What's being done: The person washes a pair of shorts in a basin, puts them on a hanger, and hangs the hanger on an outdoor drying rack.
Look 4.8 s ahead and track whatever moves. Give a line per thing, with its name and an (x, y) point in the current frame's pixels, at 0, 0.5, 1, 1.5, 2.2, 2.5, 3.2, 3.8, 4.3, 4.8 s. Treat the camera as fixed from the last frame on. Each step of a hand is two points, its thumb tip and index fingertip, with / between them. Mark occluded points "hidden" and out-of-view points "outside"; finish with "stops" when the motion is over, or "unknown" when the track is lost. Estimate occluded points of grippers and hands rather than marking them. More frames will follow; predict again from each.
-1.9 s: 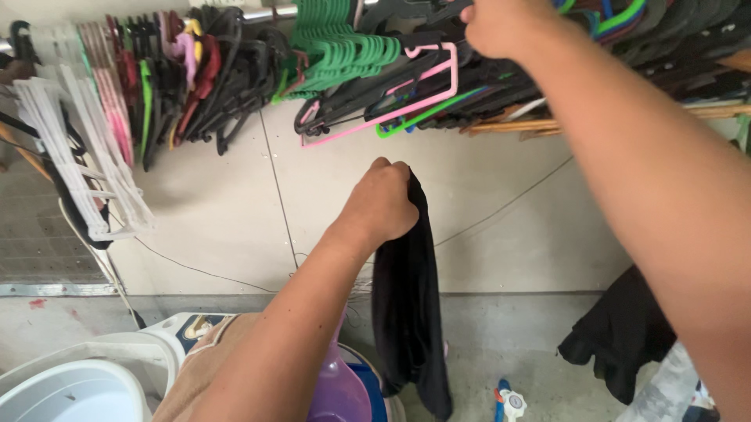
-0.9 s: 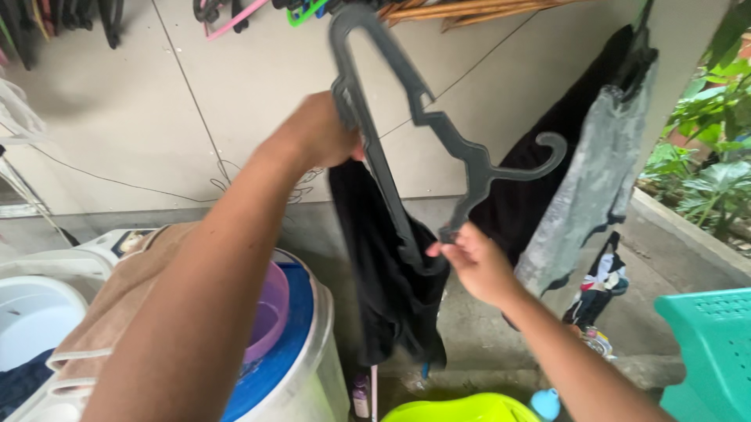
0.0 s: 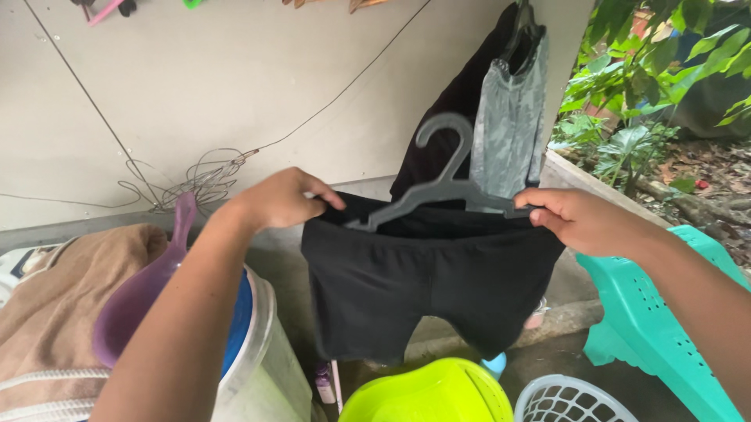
plain black shorts: (428, 281) (436, 270) (440, 243) (539, 205) (552, 117) (531, 110) (535, 125) (480, 193) hidden hidden
gray plastic hanger: (444, 191) (439, 176) (476, 148) (548, 123) (555, 2) outside (534, 15) hidden hidden hidden
left hand: (313, 212)/(339, 205) (355, 221)/(352, 219) (384, 188)/(379, 190) (481, 147)/(481, 143) (502, 37)/(513, 15) outside (524, 73)/(517, 45) (432, 275)/(448, 262) outside/(364, 414) outside
right hand: (536, 220)/(519, 206) (564, 223)/(548, 203) (535, 193)/(522, 144) (572, 146)/(575, 112) (559, 30)/(563, 5) (543, 26)/(548, 4) (546, 49)/(540, 32) (479, 257)/(479, 250) outside outside

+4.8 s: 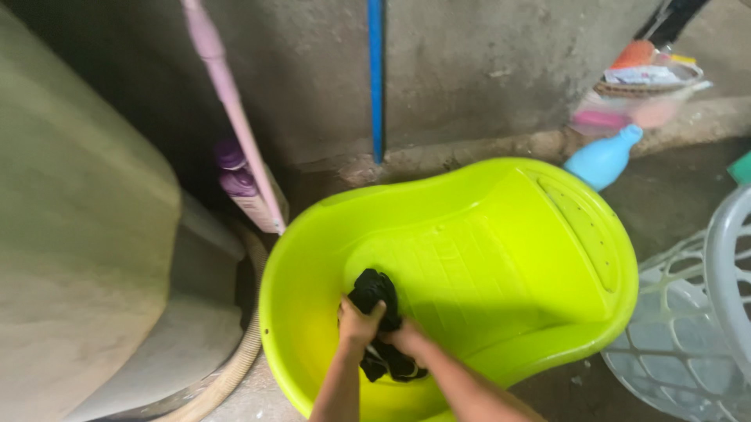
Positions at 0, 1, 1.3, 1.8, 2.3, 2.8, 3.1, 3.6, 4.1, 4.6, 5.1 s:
black shorts with white trim: (381, 322) (459, 284) (440, 327) (428, 279) (436, 303) (465, 319) (436, 299) (436, 297) (460, 288) (447, 334) (487, 323)
left hand: (380, 302)/(349, 290) (438, 327)/(431, 287) (423, 309)/(433, 317) (404, 250)/(414, 259) (406, 340)/(403, 309) (447, 309)/(451, 305) (405, 268)/(392, 272) (384, 250)/(400, 249) (417, 239)/(444, 240) (413, 297)/(434, 260) (491, 306)/(494, 275)
right hand: (385, 331)/(397, 313) (478, 328)/(472, 269) (450, 339)/(443, 324) (434, 261)/(451, 266) (474, 344)/(454, 306) (471, 275)/(466, 287) (463, 269)/(443, 274) (474, 262)/(445, 269) (471, 236)/(461, 230) (421, 356)/(431, 324) (421, 363)/(424, 353)

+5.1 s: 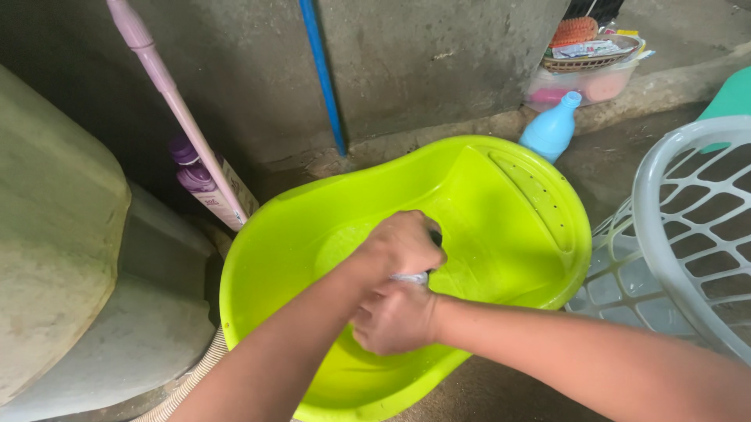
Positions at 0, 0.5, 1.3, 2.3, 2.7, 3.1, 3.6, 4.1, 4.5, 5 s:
black shorts with white trim: (417, 267) (393, 230) hidden hidden hidden hidden hidden hidden hidden hidden
left hand: (433, 261)/(439, 235) (408, 187)/(392, 195) unknown
right hand: (376, 327)/(378, 317) (362, 288)/(363, 279) outside unknown

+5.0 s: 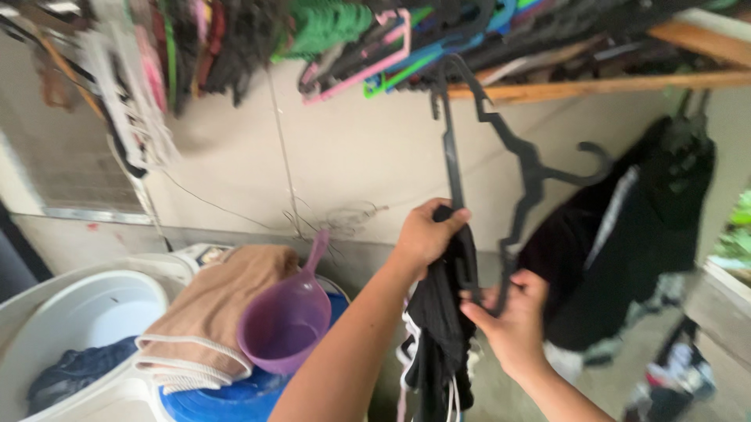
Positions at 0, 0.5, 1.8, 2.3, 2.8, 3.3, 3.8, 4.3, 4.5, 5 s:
black shorts with white trim: (440, 322) (431, 386) (476, 370) (558, 352) (699, 323) (701, 317) (703, 321) (684, 298) (681, 292) (671, 288)
black plastic hanger: (516, 182) (532, 215) (498, 279) (595, 249) (746, 202) outside outside (744, 199) (748, 191) (728, 179)
left hand: (470, 210)/(456, 211) (464, 271)/(458, 250) (382, 312)/(361, 294) (495, 275)/(467, 271) (643, 246)/(582, 240) (704, 164)/(651, 131) (631, 179)/(618, 150) (651, 179)/(620, 153) (649, 188)/(613, 168) (639, 174)/(631, 154)
right hand: (473, 302)/(512, 277) (509, 296)/(509, 293) (581, 295)/(573, 277) (738, 320)/(699, 271) (728, 237)/outside outside outside outside outside (742, 202)/outside

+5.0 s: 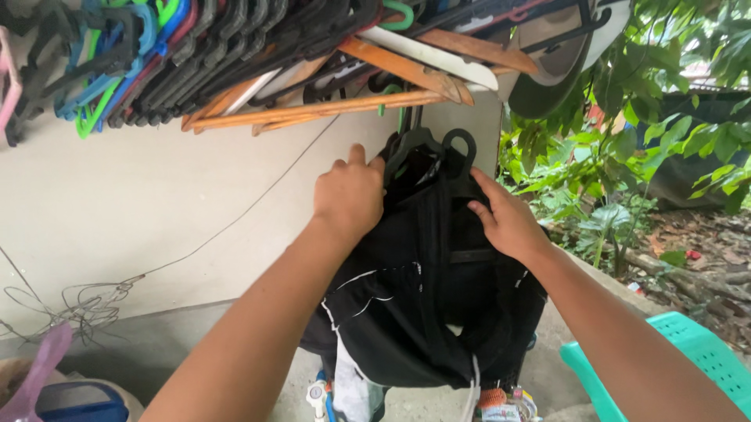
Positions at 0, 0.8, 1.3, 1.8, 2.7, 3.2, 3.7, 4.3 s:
plain black shorts: (399, 205) (399, 205) (379, 187) (352, 192) (365, 182) (352, 188) (331, 210) (329, 206)
gray plastic hanger: (413, 141) (413, 141) (413, 125) (413, 119) (433, 120) (427, 119) (414, 137) (405, 122)
black shorts with white trim: (437, 299) (436, 294) (432, 279) (426, 270) (446, 226) (454, 235) (431, 252) (447, 247)
black plastic hanger: (458, 185) (460, 177) (468, 177) (456, 165) (460, 137) (466, 131) (450, 152) (449, 132)
bunch of gray and black clothes on hangers: (340, 358) (340, 358) (313, 301) (311, 301) (339, 247) (322, 237) (290, 246) (287, 235)
left hand: (379, 196)/(370, 175) (381, 205)/(367, 170) (363, 180)/(362, 153) (359, 164)/(356, 140) (379, 165)/(381, 145) (379, 165)/(377, 147) (362, 187)/(366, 168) (349, 153)/(348, 165)
right hand: (471, 205)/(476, 169) (472, 199)/(477, 164) (475, 198)/(482, 163) (466, 184)/(472, 149) (470, 150)/(482, 109) (481, 141)/(503, 129) (453, 163)/(453, 150) (460, 145)/(474, 118)

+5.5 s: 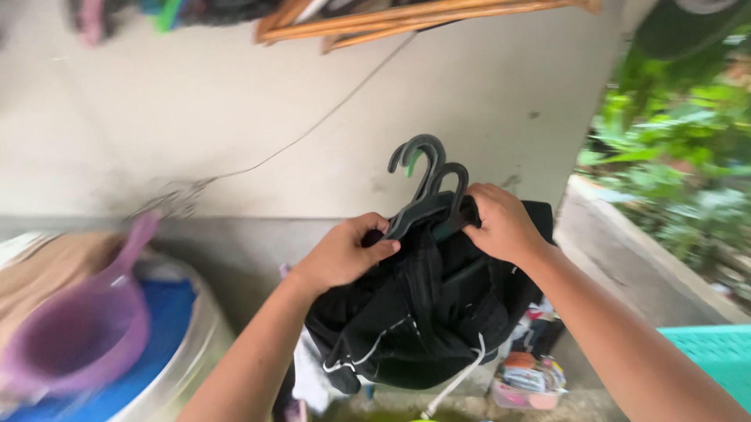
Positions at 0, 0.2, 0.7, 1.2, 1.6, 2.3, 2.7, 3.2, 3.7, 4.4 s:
gray plastic hanger: (417, 211) (380, 255) hidden hidden hidden hidden hidden hidden hidden hidden
black shorts with white trim: (422, 311) (407, 369) outside hidden hidden hidden hidden hidden hidden hidden
black plastic hanger: (451, 223) (417, 262) outside hidden hidden hidden hidden hidden hidden hidden
bunch of gray and black clothes on hangers: (312, 358) outside outside hidden hidden hidden hidden hidden hidden hidden
left hand: (401, 245)/(389, 235) (367, 294)/(349, 279) outside unknown
right hand: (462, 221)/(458, 197) (428, 257)/(417, 225) outside unknown

